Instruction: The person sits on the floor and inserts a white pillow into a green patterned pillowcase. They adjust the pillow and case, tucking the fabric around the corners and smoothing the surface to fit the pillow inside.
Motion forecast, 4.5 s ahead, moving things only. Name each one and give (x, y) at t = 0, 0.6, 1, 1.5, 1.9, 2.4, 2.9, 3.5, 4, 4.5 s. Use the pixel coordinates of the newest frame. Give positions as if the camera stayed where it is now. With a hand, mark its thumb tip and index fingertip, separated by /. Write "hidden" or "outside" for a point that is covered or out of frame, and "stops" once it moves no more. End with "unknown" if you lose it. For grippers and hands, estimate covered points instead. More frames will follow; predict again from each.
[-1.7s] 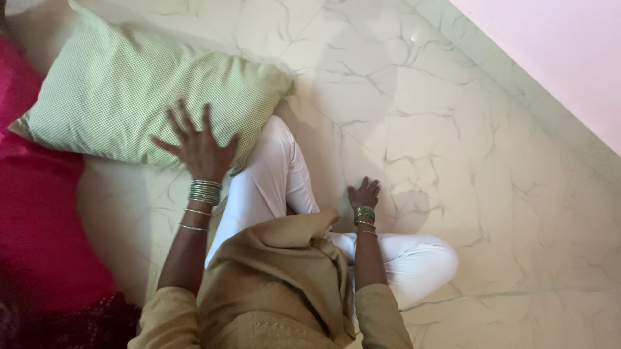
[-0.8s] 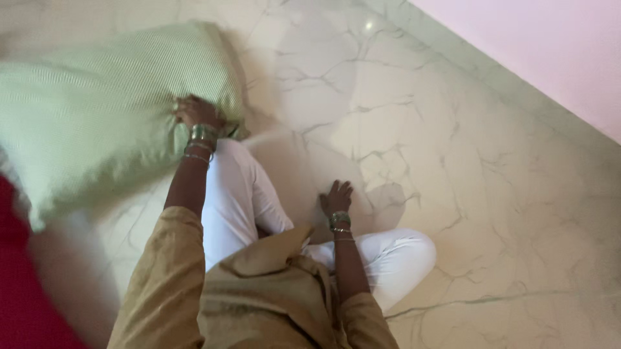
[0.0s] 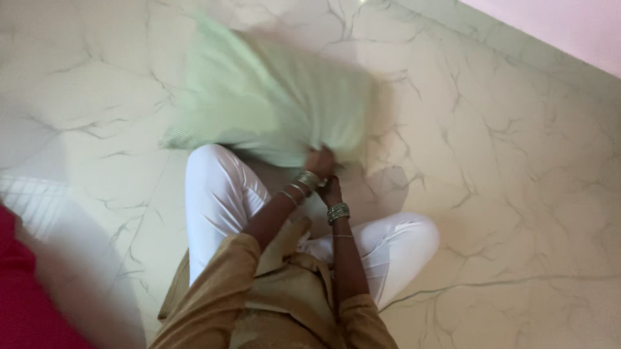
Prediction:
green checked pillowcase: (277, 97) (355, 125) (347, 130) (343, 132) (333, 139) (311, 148) (308, 150) (307, 139) (297, 128) (290, 135)
left hand: (336, 163)/(322, 150) (304, 145)/(292, 119) (270, 153)/(257, 129) (252, 148)/(253, 143) (244, 147)/(245, 140) (214, 128)/(216, 120) (258, 71)/(247, 54) (253, 135)/(221, 136) (318, 227)/(284, 198) (306, 210)/(285, 188)
right hand: (309, 180)/(324, 168) (358, 176)/(379, 190) (383, 188)/(399, 208) (366, 189)/(389, 203) (361, 191)/(368, 192) (374, 190)/(394, 186) (402, 164)/(409, 157) (340, 193)/(346, 181) (324, 192)/(334, 171) (356, 190)/(355, 189)

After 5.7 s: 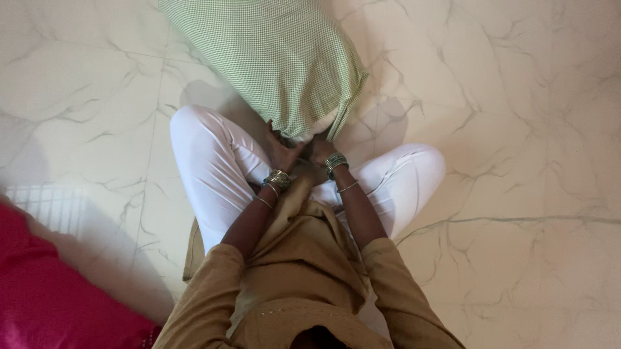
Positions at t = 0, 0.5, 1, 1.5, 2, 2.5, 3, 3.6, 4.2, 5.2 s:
green checked pillowcase: (274, 56) (271, 42) (273, 34) (274, 29) (258, 15) outside outside outside (306, 22) (301, 26)
white pillow: (320, 126) (323, 120) (323, 122) (311, 126) (274, 112) (265, 95) (269, 93) (256, 91) (240, 83) (239, 94)
left hand: (301, 142)/(271, 121) (292, 144)/(273, 114) (293, 132)/(282, 125) (284, 121)/(300, 121) (225, 71)/(239, 63) (216, 65)/(227, 70) (250, 81)/(223, 77) (227, 73)/(217, 61) (252, 87)/(260, 84) (270, 106)/(278, 105)
right hand: (305, 154)/(307, 150) (299, 137)/(297, 129) (313, 122)/(317, 122) (311, 117)/(320, 113) (288, 147)/(292, 141) (304, 97)/(317, 76) (319, 76)/(340, 32) (332, 72)/(327, 70) (310, 97)/(311, 82) (322, 106)/(321, 105)

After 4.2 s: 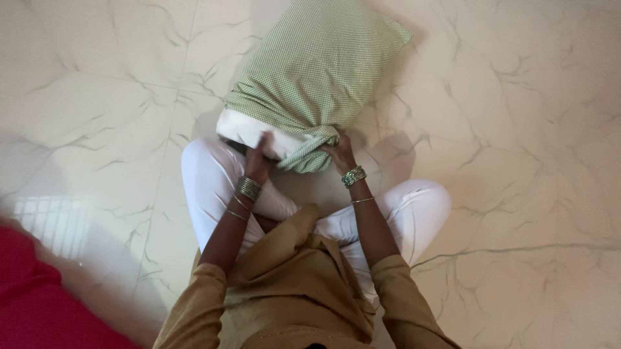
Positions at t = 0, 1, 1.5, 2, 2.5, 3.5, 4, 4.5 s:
green checked pillowcase: (315, 76) (311, 78) (310, 80) (322, 81) (327, 80) (329, 72) (322, 75) (323, 71)
white pillow: (250, 132) (248, 141) (257, 151) (285, 164) (305, 170) (299, 165) (319, 170) (316, 164)
left hand: (261, 136)/(269, 131) (279, 153)/(287, 151) (290, 167)/(293, 165) (299, 185)/(303, 182) (319, 204)/(320, 203) (276, 141)/(257, 110) (290, 165)/(264, 128) (290, 164)/(275, 135)
right hand: (318, 145)/(319, 130) (330, 152)/(329, 151) (339, 151)/(338, 155) (365, 133)/(368, 130) (376, 123)/(379, 122) (318, 128)/(331, 111) (267, 116)/(270, 102) (275, 88)/(277, 85)

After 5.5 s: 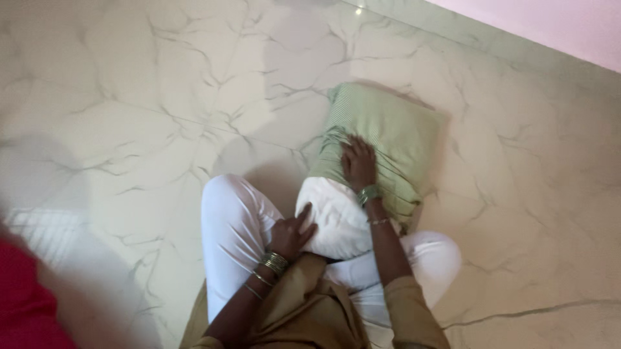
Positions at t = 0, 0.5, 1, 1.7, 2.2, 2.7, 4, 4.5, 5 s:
green checked pillowcase: (380, 147) (394, 146) (394, 153) (377, 166) (379, 167) (384, 165) (389, 198) (393, 182) (378, 171)
white pillow: (335, 218) (322, 196) (306, 179) (289, 153) (293, 152) (297, 151) (297, 158) (284, 144) (277, 142)
left hand: (315, 227)/(309, 204) (285, 176)/(283, 163) (330, 234)/(329, 227) (300, 191)/(291, 203) (276, 177)/(277, 192) (308, 203)/(302, 213) (279, 165)/(280, 160) (345, 134)/(341, 124) (333, 122)/(332, 116)
right hand: (342, 153)/(342, 143) (356, 181)/(361, 165) (383, 179)/(396, 175) (358, 194)/(358, 193) (386, 189)/(387, 192) (404, 203)/(400, 206) (432, 204)/(425, 224) (422, 162)/(434, 161) (400, 157)/(405, 158)

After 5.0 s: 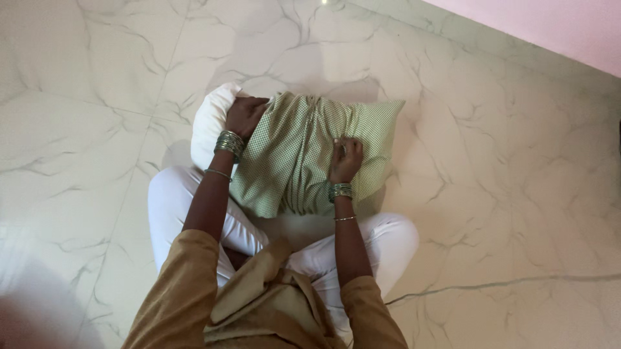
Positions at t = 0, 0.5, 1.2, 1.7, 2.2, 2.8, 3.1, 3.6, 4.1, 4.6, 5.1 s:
green checked pillowcase: (315, 153) (313, 155) (318, 164) (316, 165) (312, 159) (313, 161) (315, 162) (332, 166) (321, 162) (332, 166) (334, 162)
white pillow: (213, 126) (214, 126) (218, 131) (221, 132) (213, 129) (215, 138) (215, 137) (250, 155) (237, 133) (248, 139) (247, 134)
left hand: (268, 106)/(268, 101) (268, 106)/(268, 100) (272, 121)/(269, 110) (267, 111)/(267, 111) (267, 115)/(262, 104) (257, 107)/(259, 108) (266, 115)/(260, 110) (266, 116)/(259, 113) (260, 158)/(254, 137) (277, 214)/(278, 175) (281, 196)/(278, 171)
right hand: (335, 138)/(341, 140) (337, 139)/(340, 146) (343, 141)/(347, 143) (391, 154)/(392, 155) (329, 140)/(338, 143) (372, 156)/(374, 161) (332, 146)/(347, 143) (361, 158)/(360, 159) (342, 156)/(347, 162) (318, 200)/(337, 206) (323, 202)/(331, 207)

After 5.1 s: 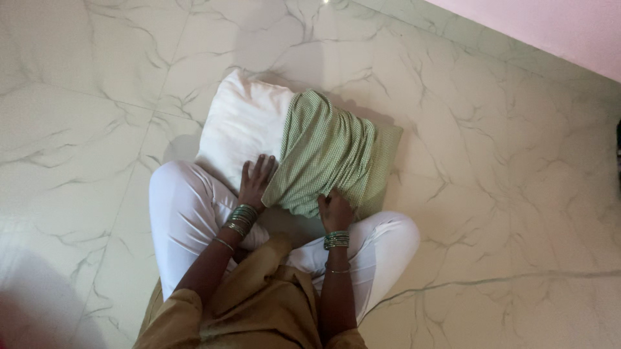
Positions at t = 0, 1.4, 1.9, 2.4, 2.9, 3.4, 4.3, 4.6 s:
green checked pillowcase: (332, 155) (318, 141) (316, 140) (331, 175) (328, 155) (341, 161) (339, 140) (336, 143)
white pillow: (244, 126) (226, 115) (226, 115) (199, 168) (209, 135) (227, 142) (243, 110) (242, 109)
left hand: (278, 188)/(276, 164) (255, 171)/(258, 157) (253, 161)/(261, 152) (267, 149)/(280, 136) (284, 117)/(278, 109) (279, 124)/(270, 123) (286, 148)/(281, 124) (281, 152)/(278, 129)
right hand: (321, 195)/(328, 200) (296, 195)/(300, 199) (309, 187)/(305, 189) (350, 172)/(345, 178) (347, 122)/(349, 134) (409, 160)/(412, 171) (356, 143)/(368, 137) (353, 143)/(382, 140)

